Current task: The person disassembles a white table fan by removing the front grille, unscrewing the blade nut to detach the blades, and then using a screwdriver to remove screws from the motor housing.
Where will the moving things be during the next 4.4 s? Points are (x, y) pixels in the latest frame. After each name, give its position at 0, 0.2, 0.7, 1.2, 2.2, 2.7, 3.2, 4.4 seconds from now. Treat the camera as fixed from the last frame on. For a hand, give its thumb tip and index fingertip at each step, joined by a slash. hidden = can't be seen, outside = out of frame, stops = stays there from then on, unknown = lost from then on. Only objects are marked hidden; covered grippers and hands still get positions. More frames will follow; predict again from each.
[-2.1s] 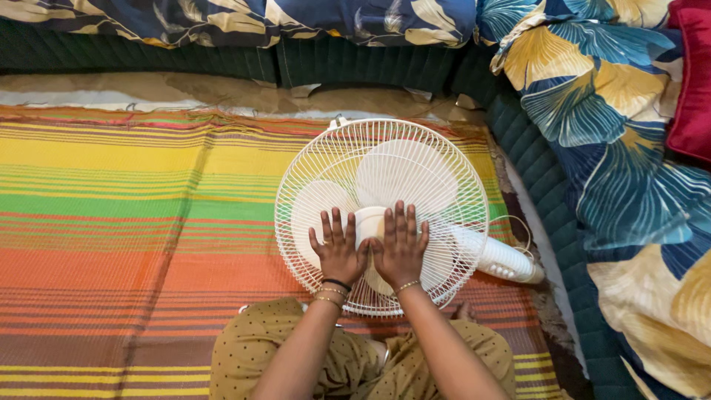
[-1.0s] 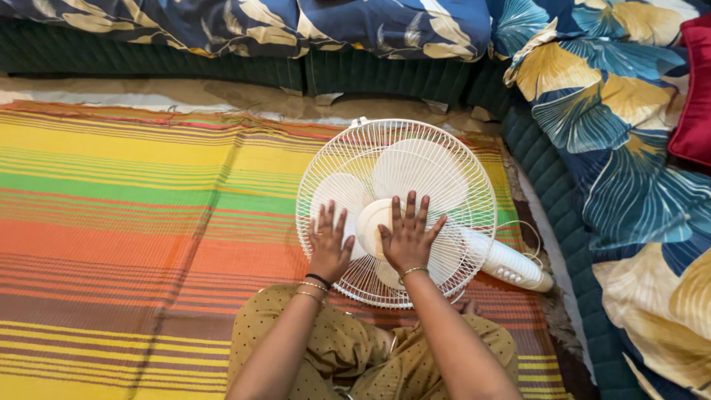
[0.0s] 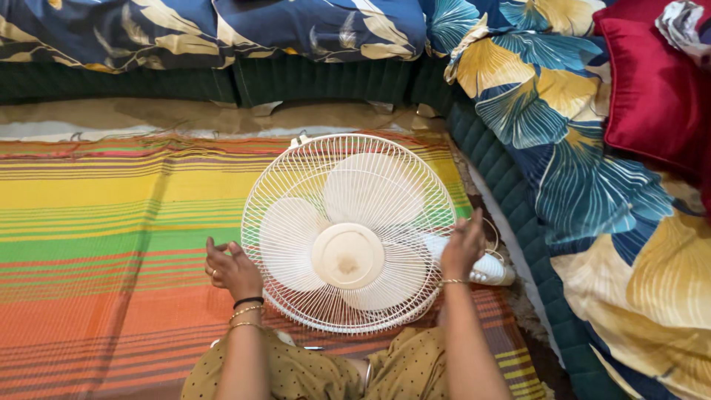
white table fan with three blades: (352, 239) (356, 244) (368, 248) (361, 254) (354, 252) stops
white wire front grille: (348, 253) (352, 259) (361, 261) (357, 265) stops
thin white grille retaining ring: (350, 233) (358, 237) (371, 243) (366, 248) (358, 245) stops
left hand: (236, 246)/(214, 240) (231, 241)/(229, 238) (308, 137)/(301, 145) (370, 135)/(354, 134) (353, 125)/(334, 128) stops
right hand: (463, 221)/(478, 212) (482, 227)/(464, 234) (483, 218)/(456, 221) (479, 222)/(465, 223) (470, 226)/(452, 239) (437, 173)/(439, 182) (379, 127)/(391, 142) (371, 135)/(390, 151)

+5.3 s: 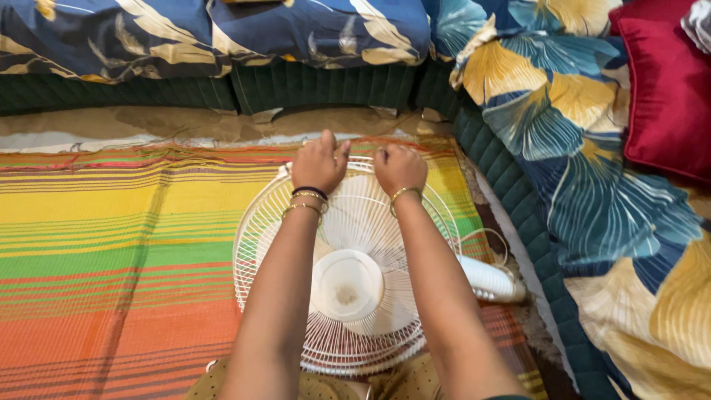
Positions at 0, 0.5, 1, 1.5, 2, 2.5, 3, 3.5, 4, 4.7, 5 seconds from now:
white wire front grille: (347, 283) (343, 284) (343, 281) (348, 282) (345, 282) (343, 283) (350, 280) (350, 280) (350, 280) (360, 273) (357, 274)
thin white grille retaining ring: (347, 264) (343, 265) (340, 279) (342, 282) (338, 294) (338, 291) (349, 275) (366, 257) (331, 258) (68, 251) (125, 299)
left hand: (350, 142)/(333, 142) (367, 193)/(364, 170) (425, 319)/(429, 292) (412, 306)/(412, 294) (435, 337)/(432, 308) (451, 342)/(461, 322) (299, 268)/(307, 246) (253, 265)/(251, 267) (211, 273)/(228, 273) (116, 370)/(142, 348) (126, 370)/(147, 359)
right hand: (381, 147)/(388, 157) (362, 163)/(368, 159) (352, 186)/(369, 156) (352, 197)/(369, 166) (351, 200)/(369, 169) (348, 200)/(366, 169) (367, 214)/(380, 187) (468, 241)/(470, 243) (461, 239)/(455, 235) (452, 238)/(462, 228) (450, 239)/(461, 229)

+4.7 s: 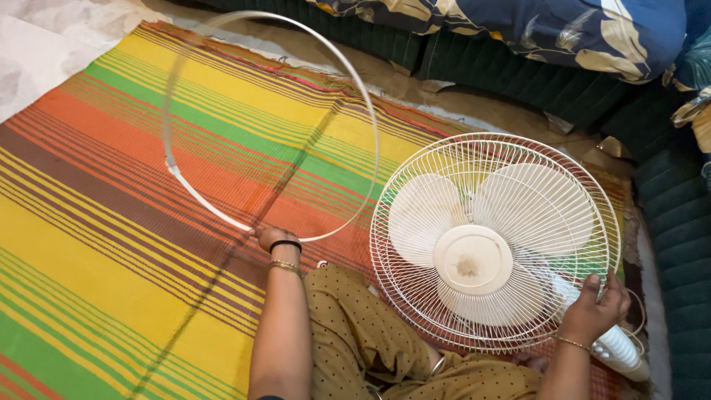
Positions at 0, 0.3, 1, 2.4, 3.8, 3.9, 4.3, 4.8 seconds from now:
white wire front grille: (473, 259) (469, 259) (465, 261) (411, 213) (282, 173) stops
thin white grille retaining ring: (271, 126) (284, 181) (285, 175) stops
left hand: (248, 232)/(267, 227) (251, 237)/(263, 238) (357, 200)/(347, 196) (259, 199)/(291, 189) (303, 264)/(296, 251) (324, 310)/(320, 282) (307, 333)/(312, 313) (319, 346)/(309, 310)
right hand: (593, 274)/(608, 271) (588, 275)/(606, 271) (620, 293)/(611, 286) (625, 305)/(613, 256) (494, 274)/(519, 254) (489, 273)/(516, 254) (510, 282)/(539, 259) (664, 255)/(688, 246)

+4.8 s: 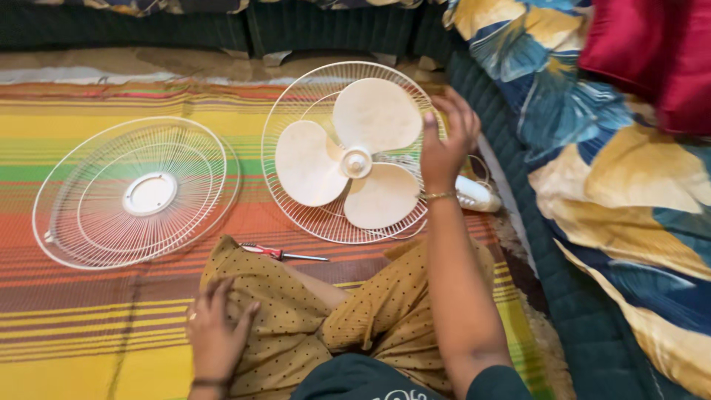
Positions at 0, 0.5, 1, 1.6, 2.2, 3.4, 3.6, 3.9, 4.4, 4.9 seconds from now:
white table fan with three blades: (357, 162) (357, 162) (357, 162) (357, 162) (359, 179) (355, 206) (355, 204) (361, 198) stops
round white blade nut: (355, 163) (355, 163) (355, 163) (355, 163) (355, 163) (358, 184) (358, 187) (361, 191) stops
left hand: (252, 308)/(229, 284) (284, 204)/(285, 201) (247, 262)/(256, 250) (322, 176)/(313, 173) (267, 183)/(277, 184) (371, 196)/(379, 174) (369, 203)/(377, 186) (362, 207)/(377, 188) (361, 204)/(369, 174) (363, 203)/(369, 188)
right hand: (427, 116)/(434, 105) (427, 155)/(430, 147) (329, 246)/(327, 232) (382, 189)/(388, 186) (448, 167)/(443, 177) (435, 182)/(440, 188) (430, 182)/(443, 184) (392, 188)/(390, 172) (384, 194)/(384, 180) (385, 193)/(386, 187)

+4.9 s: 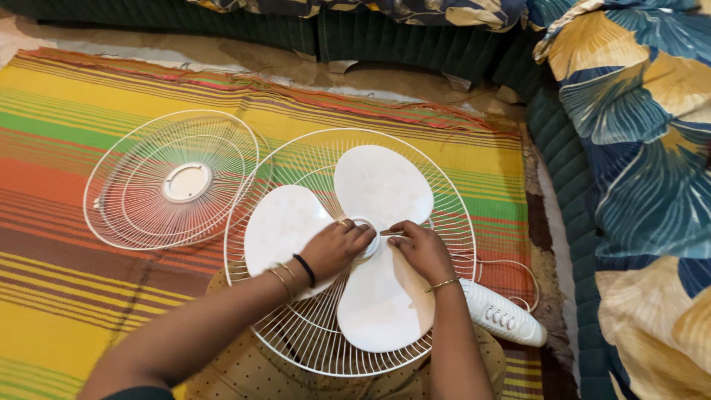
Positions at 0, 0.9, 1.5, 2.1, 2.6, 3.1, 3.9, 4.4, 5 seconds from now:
white table fan with three blades: (354, 244) (357, 243) (358, 247) (356, 246) (356, 248) (354, 243) (341, 236) stops
left hand: (358, 248)/(369, 231) (369, 247)/(345, 234) (373, 247)/(348, 238) (366, 252)/(348, 231) (355, 254)/(356, 232) (362, 237)/(358, 212) (341, 259)/(327, 224) stops
right hand: (389, 239)/(394, 231) (388, 239)/(393, 236) (390, 242)/(394, 238) (387, 250)/(392, 248) (389, 250)/(391, 246) (386, 246)/(392, 236) (360, 249)/(348, 227) (345, 242)/(367, 231) (352, 243)/(360, 226)

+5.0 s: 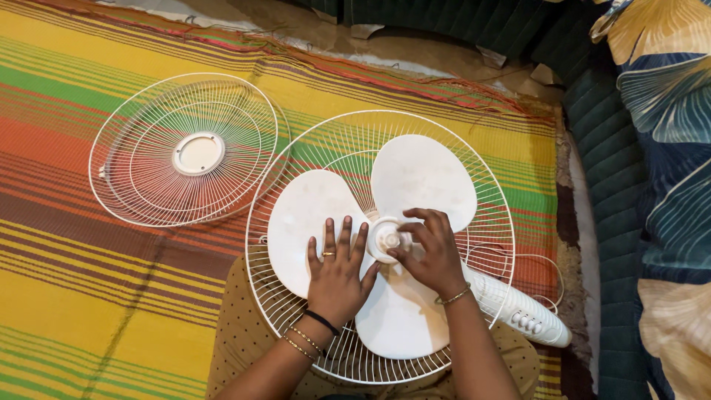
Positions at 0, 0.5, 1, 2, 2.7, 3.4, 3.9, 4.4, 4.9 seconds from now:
left hand: (376, 265)/(362, 224) (376, 264)/(363, 225) (376, 266)/(364, 227) (376, 272)/(379, 238) (379, 277)/(377, 237) (380, 277)/(366, 234) stops
right hand: (391, 249)/(400, 230) (380, 254)/(398, 225) (390, 255)/(391, 227) (386, 242)/(385, 234) (400, 257)/(391, 225) (395, 256)/(391, 222) (403, 251)/(399, 225) (407, 243)/(409, 218) (394, 257)/(390, 228)

